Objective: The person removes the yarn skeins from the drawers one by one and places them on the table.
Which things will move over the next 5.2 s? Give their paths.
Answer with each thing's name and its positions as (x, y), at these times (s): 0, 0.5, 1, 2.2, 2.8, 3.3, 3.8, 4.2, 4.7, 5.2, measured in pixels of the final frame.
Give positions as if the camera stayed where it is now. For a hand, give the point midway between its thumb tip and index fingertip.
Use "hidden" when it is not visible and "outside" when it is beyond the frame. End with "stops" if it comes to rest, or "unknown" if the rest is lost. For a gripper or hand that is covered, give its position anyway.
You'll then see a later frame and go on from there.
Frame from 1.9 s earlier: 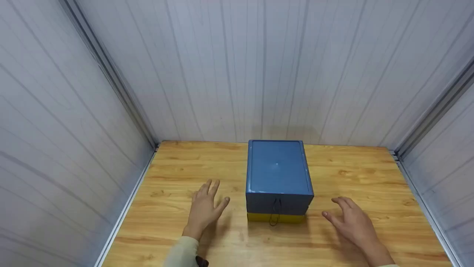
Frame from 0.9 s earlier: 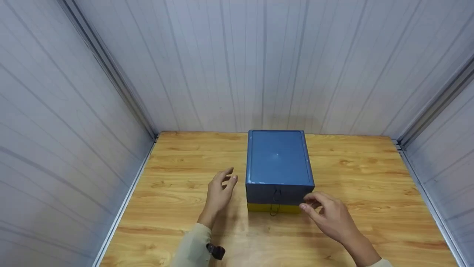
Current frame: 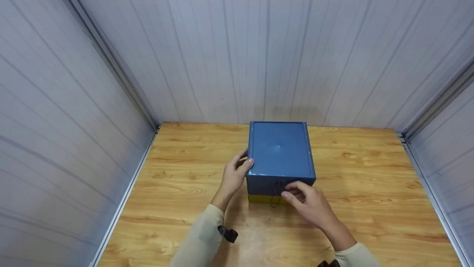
blue upper drawer: (281, 182) (281, 182) (280, 183) (282, 194) (282, 199) stops
right hand: (281, 190) (275, 192) (276, 195) (279, 217) (278, 230) (279, 235) (282, 236) (287, 233) (287, 214) (280, 203)

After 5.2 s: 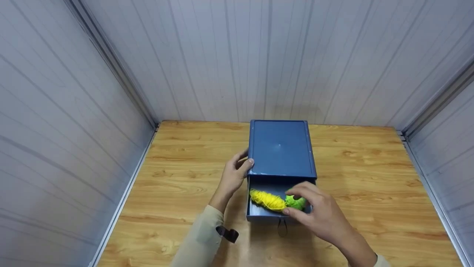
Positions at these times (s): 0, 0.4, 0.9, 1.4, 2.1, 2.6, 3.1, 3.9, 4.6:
yellow yarn skein: (270, 201) (270, 201) (270, 201) (271, 199) (272, 196) (275, 195) (279, 191) (308, 181) (333, 175)
right hand: (282, 202) (272, 199) (267, 200) (265, 201) (264, 197) (268, 193) (276, 188) (305, 178) (331, 173)

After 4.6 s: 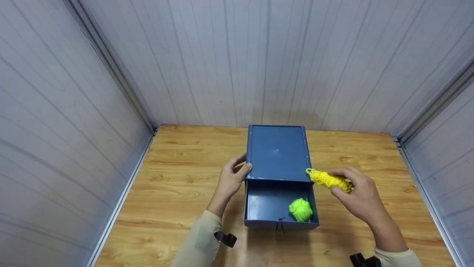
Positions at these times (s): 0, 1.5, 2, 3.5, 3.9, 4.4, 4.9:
yellow yarn skein: (330, 180) (330, 199) stops
right hand: (328, 178) (330, 197) (330, 198) (318, 186) (311, 188) (298, 196) (293, 204)

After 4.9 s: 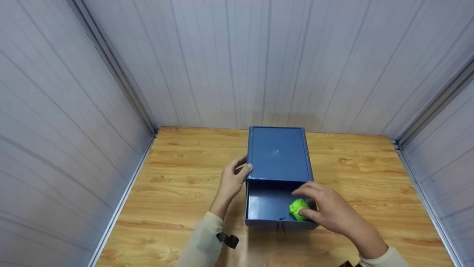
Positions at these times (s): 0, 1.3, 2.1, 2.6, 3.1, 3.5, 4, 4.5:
neon green yarn ball: (299, 210) (294, 209) (298, 203) (307, 193) (317, 188) (328, 187) (340, 190) (351, 199)
right hand: (293, 204) (286, 210) (289, 204) (299, 192) (310, 183) (322, 182) (334, 185) (346, 192)

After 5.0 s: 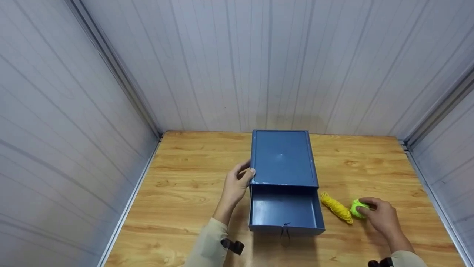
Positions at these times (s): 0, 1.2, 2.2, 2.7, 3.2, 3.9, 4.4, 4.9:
right hand: (355, 202) (359, 201) (345, 200) (342, 208) (335, 218) (316, 238) (301, 243) (290, 243)

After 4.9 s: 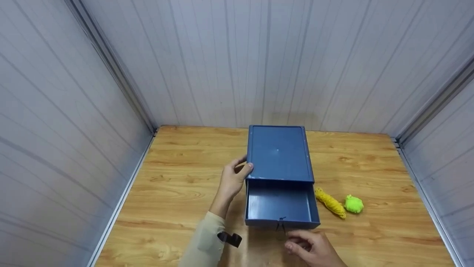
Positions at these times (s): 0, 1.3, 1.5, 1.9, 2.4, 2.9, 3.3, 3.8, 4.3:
blue upper drawer: (281, 204) (280, 199) (281, 197) (281, 192) (280, 189) stops
right hand: (285, 237) (276, 226) (276, 222) (275, 210) (275, 202) (275, 198) (277, 198) (277, 203) (273, 204)

